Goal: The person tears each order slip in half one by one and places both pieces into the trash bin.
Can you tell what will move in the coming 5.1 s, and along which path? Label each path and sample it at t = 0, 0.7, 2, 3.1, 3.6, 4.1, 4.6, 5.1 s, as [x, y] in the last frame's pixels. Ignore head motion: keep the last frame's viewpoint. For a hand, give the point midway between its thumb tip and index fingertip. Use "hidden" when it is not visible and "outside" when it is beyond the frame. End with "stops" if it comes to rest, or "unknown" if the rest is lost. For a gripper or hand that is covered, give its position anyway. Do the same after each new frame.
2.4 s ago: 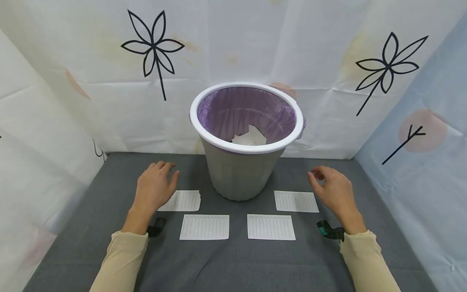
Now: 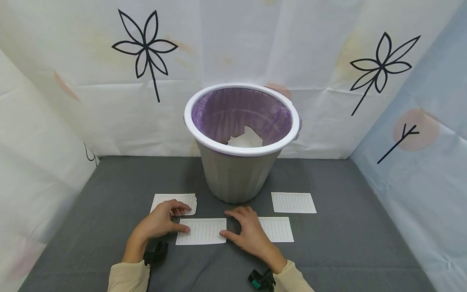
white lined order slip: [201, 231] [202, 232] [224, 213] [241, 201] [243, 204] [241, 208] stops
left hand: [188, 222] [186, 232] [207, 206] [234, 193] [235, 195] [237, 197] [240, 199] [240, 200]
right hand: [221, 224] [218, 229] [241, 211] [259, 202] [254, 195] [246, 197] [243, 199] [243, 199]

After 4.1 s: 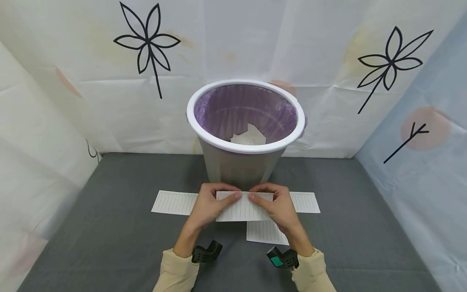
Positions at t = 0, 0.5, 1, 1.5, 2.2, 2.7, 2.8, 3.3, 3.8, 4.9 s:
white lined order slip: [244, 207] [244, 208] [244, 209] [244, 210] [242, 210] [241, 210] [241, 210] [239, 207] [237, 206] [230, 203]
left hand: [240, 196] [243, 198] [243, 199] [242, 199] [240, 198] [238, 197] [238, 196] [235, 194] [233, 193] [226, 190]

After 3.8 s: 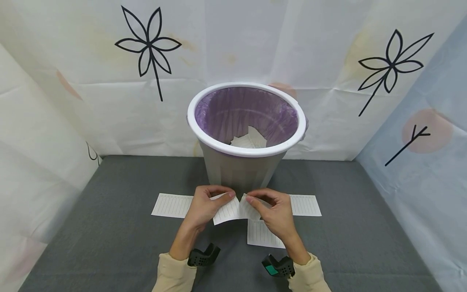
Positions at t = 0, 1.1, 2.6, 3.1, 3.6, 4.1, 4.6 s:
white lined order slip: [238, 209] [230, 206] [212, 206] [196, 198] [163, 170] [144, 133] [166, 105]
torn half of lined slip: hidden hidden [259, 205] [276, 200] [319, 174] [346, 136] [330, 104]
left hand: [233, 195] [227, 193] [214, 189] [196, 181] [164, 150] [144, 110] [171, 79]
right hand: [246, 199] [251, 197] [260, 193] [279, 187] [324, 157] [352, 115] [332, 78]

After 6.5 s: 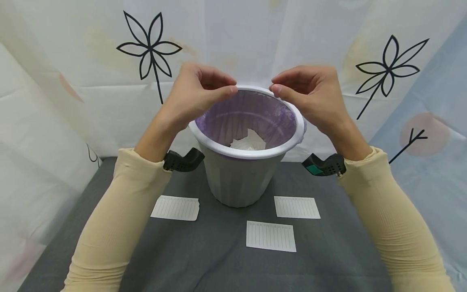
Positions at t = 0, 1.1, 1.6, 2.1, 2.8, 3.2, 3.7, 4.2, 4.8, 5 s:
left hand: [234, 88] [193, 152] [197, 180] [210, 189] [251, 215] [258, 225] [261, 232] [260, 236] [257, 233] [257, 232]
right hand: [272, 86] [303, 164] [299, 195] [294, 200] [282, 217] [277, 228] [276, 233] [275, 236] [271, 236] [269, 236]

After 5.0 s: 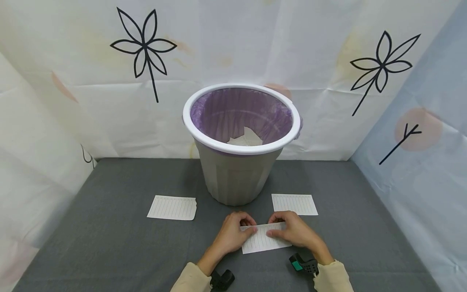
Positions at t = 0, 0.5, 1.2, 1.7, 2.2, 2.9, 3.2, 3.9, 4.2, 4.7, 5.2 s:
white lined order slip: [264, 238] [259, 228] [254, 219] [245, 205] [243, 207] [239, 205] [240, 205] [240, 205] [239, 206] stops
left hand: [255, 229] [251, 220] [250, 211] [241, 198] [239, 199] stops
right hand: [267, 233] [261, 223] [257, 214] [251, 198] [247, 199] [242, 196] stops

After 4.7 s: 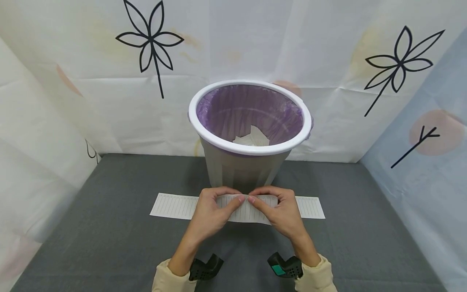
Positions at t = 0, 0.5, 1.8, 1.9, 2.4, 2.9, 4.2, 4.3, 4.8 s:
white lined order slip: [247, 209] [245, 211] [242, 205] [242, 205] [242, 208] [241, 207] [228, 203] [227, 203] [220, 203]
left hand: [244, 199] [242, 200] [239, 196] [239, 196] [238, 196] [237, 195] [228, 189] [227, 189] [224, 187]
right hand: [248, 199] [246, 199] [246, 197] [246, 197] [247, 197] [249, 196] [255, 194] [256, 194] [259, 193]

